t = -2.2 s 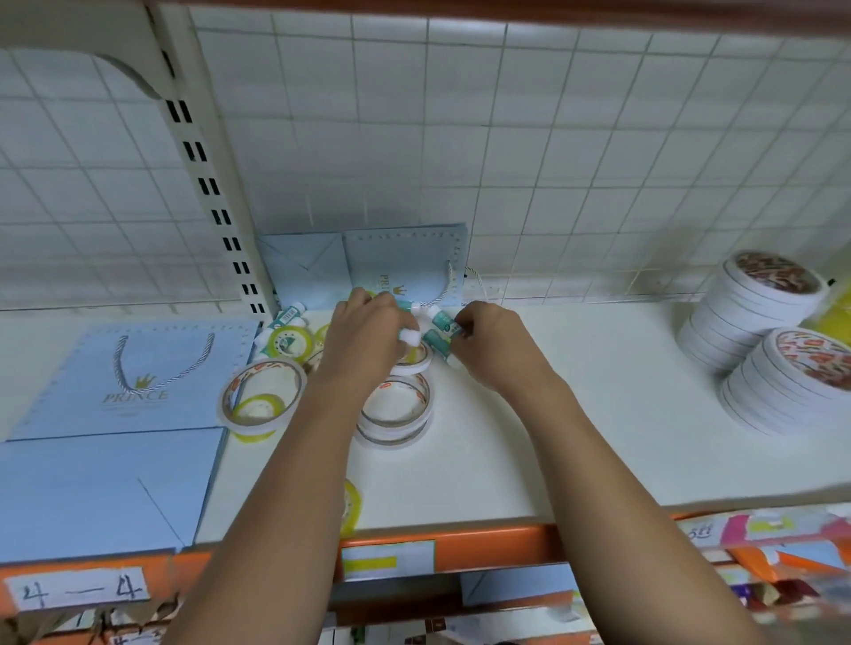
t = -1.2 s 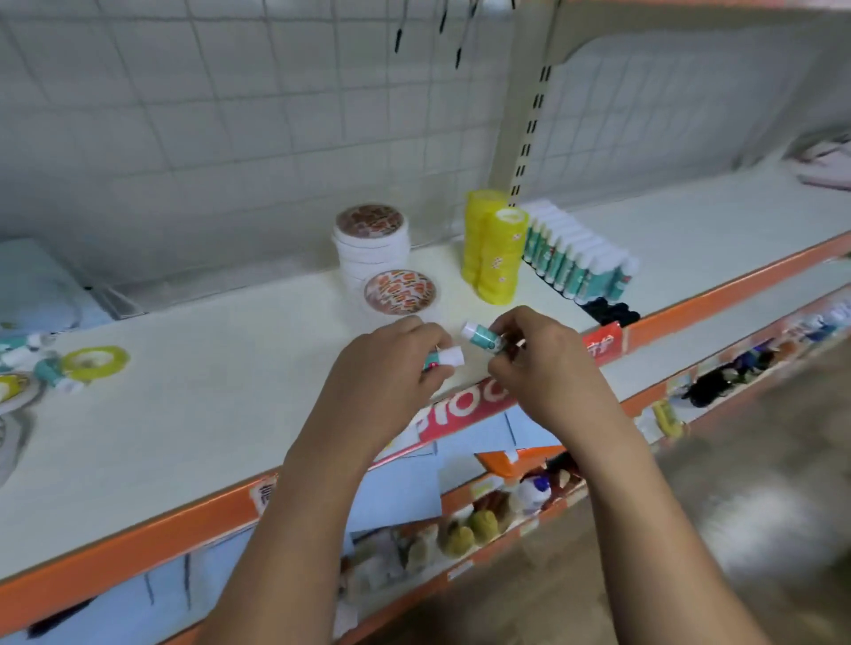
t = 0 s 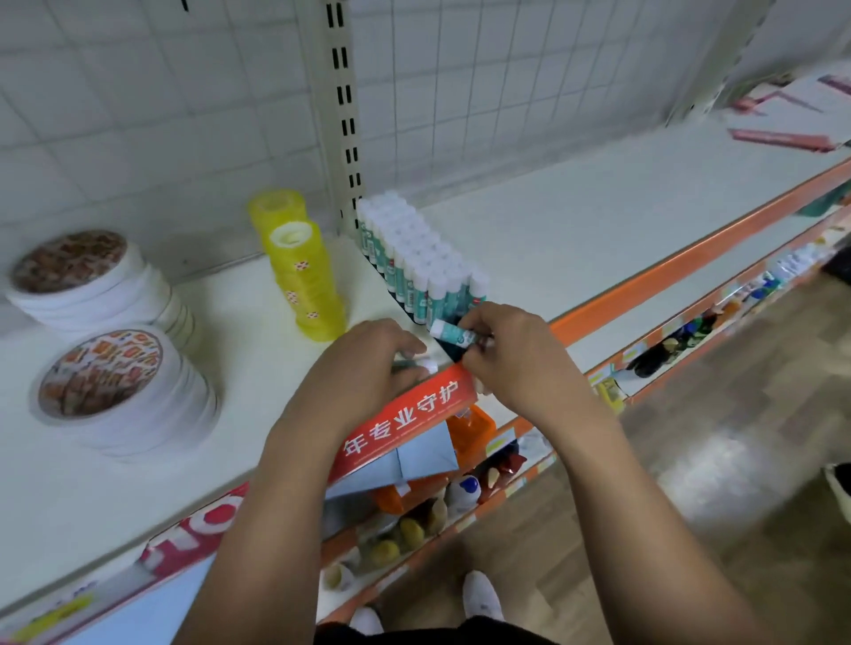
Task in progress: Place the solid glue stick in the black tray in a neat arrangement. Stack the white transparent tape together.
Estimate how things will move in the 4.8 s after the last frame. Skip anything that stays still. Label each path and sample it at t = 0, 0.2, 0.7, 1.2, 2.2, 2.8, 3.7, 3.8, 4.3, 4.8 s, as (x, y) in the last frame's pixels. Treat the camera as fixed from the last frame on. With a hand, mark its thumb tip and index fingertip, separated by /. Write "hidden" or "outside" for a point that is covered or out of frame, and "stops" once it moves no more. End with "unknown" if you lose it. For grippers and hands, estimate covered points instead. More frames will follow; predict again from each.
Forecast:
green and white glue stick: (418, 364) (412, 368) (397, 379) (382, 389) hidden (419, 367) (457, 298) (456, 301) (447, 306) hidden
green and white glue stick: (453, 334) (461, 334) (474, 308) (467, 296) (467, 301) (467, 301) (467, 301) (467, 301) (467, 301) hidden
left hand: (430, 366)/(425, 348) (442, 341)/(445, 321) (459, 335)/(454, 316) (466, 318)/(461, 325) (416, 347)/(420, 332) (406, 361)/(424, 350) (456, 309)/(447, 295) (455, 312)/(443, 298) (451, 317)/(438, 312) (332, 363)/(330, 366)
right hand: (473, 344)/(462, 330) (471, 342)/(460, 332) (495, 331)/(484, 312) (487, 326)/(482, 331) (475, 328)/(461, 329) (432, 350)/(429, 347) (495, 341)/(482, 348) (497, 343)/(483, 348) (497, 333)/(486, 344) (387, 374)/(371, 370)

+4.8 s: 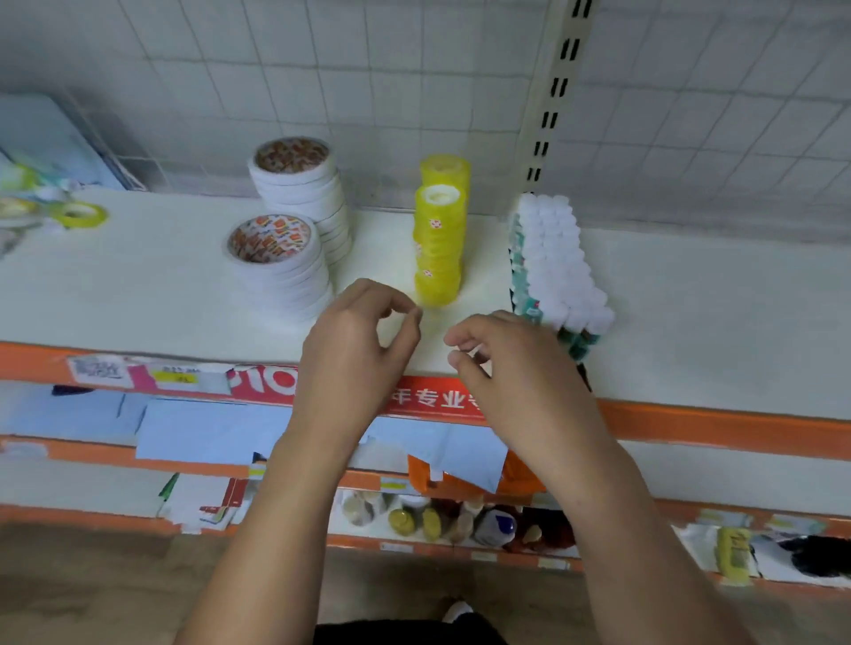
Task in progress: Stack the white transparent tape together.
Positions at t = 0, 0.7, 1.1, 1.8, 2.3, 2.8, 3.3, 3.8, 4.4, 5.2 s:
white tape roll: hidden outside outside outside outside outside (8, 225) (146, 204) (264, 211) (267, 227)
white tape roll: hidden outside outside outside outside outside (61, 235) (245, 219) (300, 249) (266, 261)
left hand: (415, 313)/(413, 315) outside outside outside outside outside outside/(24, 212) (140, 224)/(159, 192) (275, 238)/(263, 180) (245, 269)/(250, 252)
right hand: (454, 348)/(444, 338) outside outside outside outside outside (18, 250)/(81, 207) (202, 236)/(279, 178) (250, 281)/(322, 243) (247, 283)/(298, 262)

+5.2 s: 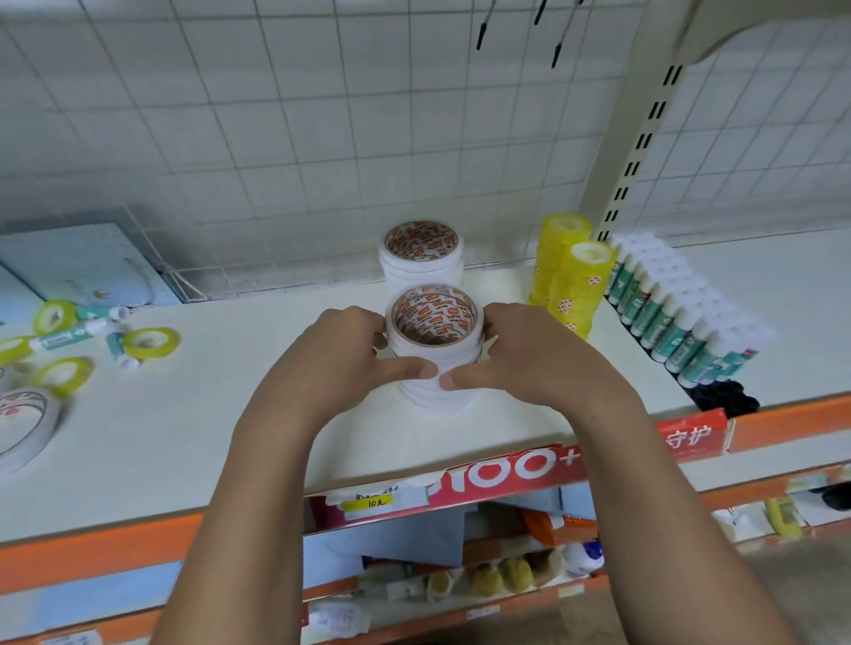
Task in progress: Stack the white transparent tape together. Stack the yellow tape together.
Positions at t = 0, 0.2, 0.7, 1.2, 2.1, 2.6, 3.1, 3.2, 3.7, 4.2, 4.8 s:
yellow tape roll: (150, 342) (150, 342) (150, 342) (150, 342) (143, 346) (160, 349) (194, 389) (224, 401) (514, 441) (612, 386) (585, 366)
yellow tape roll: (62, 375) (62, 375) (62, 375) (62, 375) (56, 372) (70, 371) (118, 371) (160, 388) (443, 443) (571, 392) (562, 369)
left hand: (439, 368)/(404, 346) (436, 375)/(404, 346) (415, 389)/(386, 354) (197, 426)/(189, 414) (42, 378)/(49, 355) (78, 380)/(39, 374) (116, 385)/(126, 346) (157, 400)/(173, 356) (462, 469)/(463, 410) (590, 412)/(571, 360) (572, 380)/(550, 356)
right hand: (438, 382)/(465, 346) (435, 382)/(462, 343) (444, 400)/(485, 363) (209, 430)/(222, 411) (97, 355)/(106, 340) (128, 366)/(128, 330) (145, 415)/(157, 360) (176, 428)/(191, 373) (487, 471)/(489, 408) (591, 407)/(601, 352) (571, 391)/(582, 351)

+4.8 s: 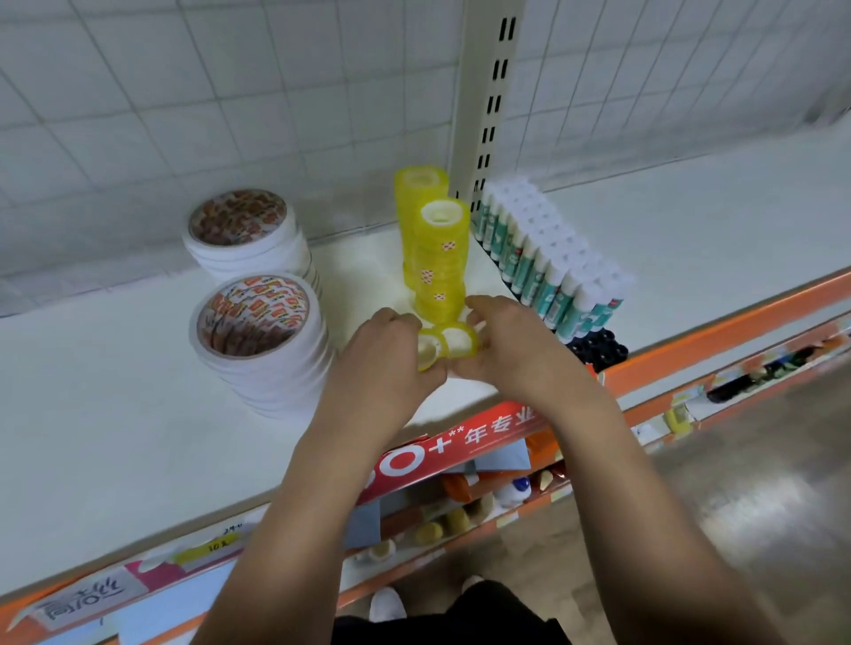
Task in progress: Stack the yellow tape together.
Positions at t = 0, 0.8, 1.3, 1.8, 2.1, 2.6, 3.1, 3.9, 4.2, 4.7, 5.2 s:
yellow tape roll: (428, 350) (456, 338) stops
yellow tape roll: outside outside outside outside outside outside outside outside outside (151, 598) (419, 453)
yellow tape roll: outside outside outside outside outside outside outside outside outside (286, 592) (496, 456)
left hand: (443, 360)/(421, 335) (465, 353)/(431, 346) (464, 355)/(437, 348) (290, 453)/(275, 441) outside outside outside outside outside (161, 633)/(181, 544) (445, 476)/(433, 407)
right hand: (445, 370)/(456, 322) (472, 364)/(481, 342) (474, 358)/(479, 337) (324, 427)/(314, 424) outside outside outside outside outside (244, 633)/(273, 534) (482, 484)/(486, 414)

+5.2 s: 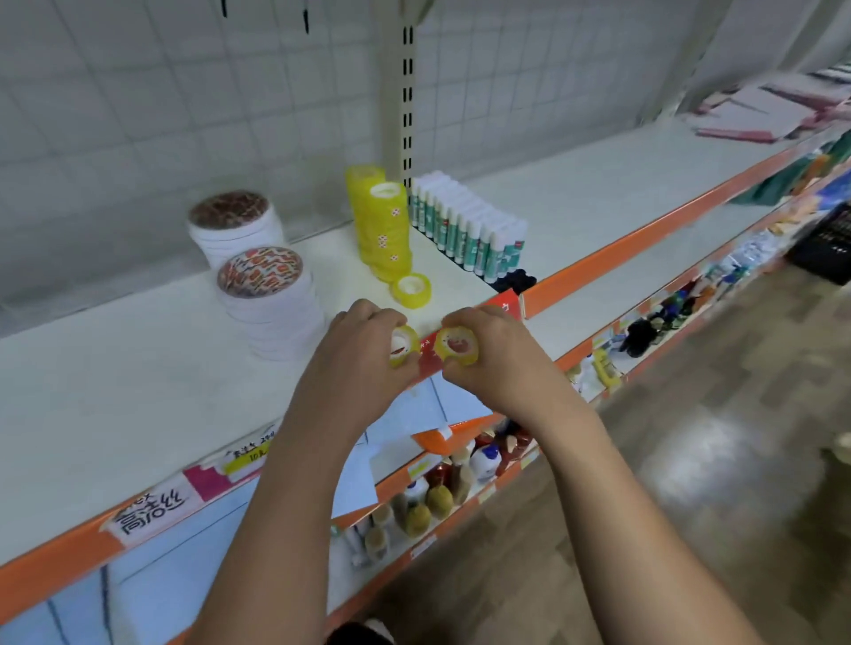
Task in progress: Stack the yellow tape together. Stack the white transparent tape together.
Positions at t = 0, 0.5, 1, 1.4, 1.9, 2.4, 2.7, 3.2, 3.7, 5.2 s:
yellow tape roll: (402, 344) (393, 305) (387, 287) (415, 276) (411, 277) (410, 275) (410, 277) hidden hidden hidden
yellow tape roll: (456, 346) (432, 285) (414, 281) (415, 286) (417, 292) (416, 291) (417, 293) hidden hidden hidden
left hand: (423, 354)/(405, 316) (402, 311)/(392, 286) (402, 287)/(378, 261) (434, 279)/(396, 256) (423, 290)/(403, 292) (420, 290)/(397, 292) (419, 296)/(404, 294) (373, 322)/(364, 321) outside outside
right hand: (449, 360)/(443, 318) (418, 299)/(417, 258) (406, 299)/(408, 259) (424, 300)/(423, 283) (419, 298)/(421, 289) (417, 301)/(420, 290) (424, 302)/(424, 282) (388, 302)/(376, 296) (11, 623)/outside outside

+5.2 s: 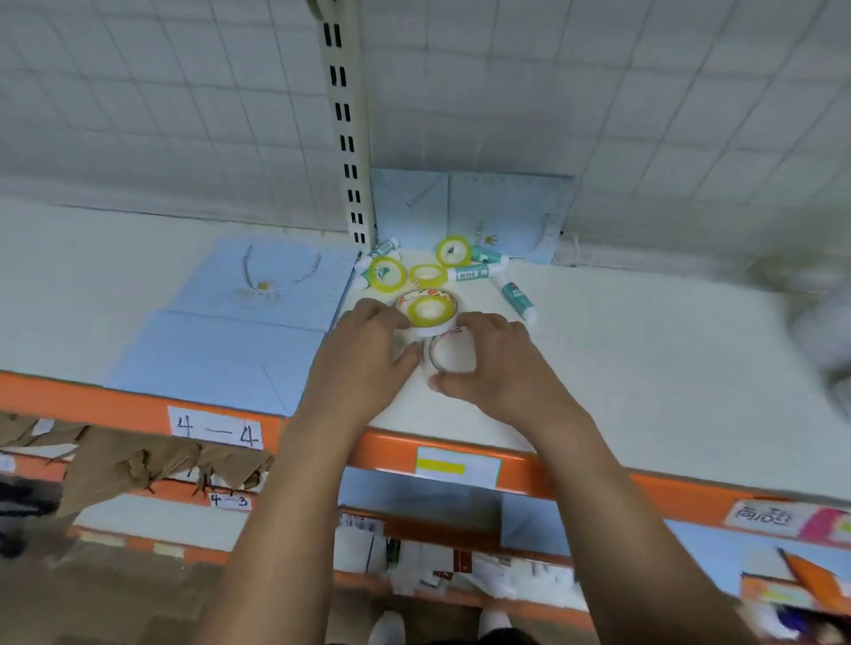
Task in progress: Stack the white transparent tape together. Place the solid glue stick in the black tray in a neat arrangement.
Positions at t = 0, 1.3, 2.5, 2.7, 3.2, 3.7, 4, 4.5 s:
white tape roll: (427, 310) (465, 332) outside outside outside outside outside outside
white tape roll: (455, 352) (519, 359) outside outside outside outside outside outside
left hand: (414, 344)/(406, 323) (486, 368)/(455, 328) outside outside outside outside outside outside
right hand: (427, 384)/(456, 332) (491, 380)/(515, 329) outside outside outside outside outside outside

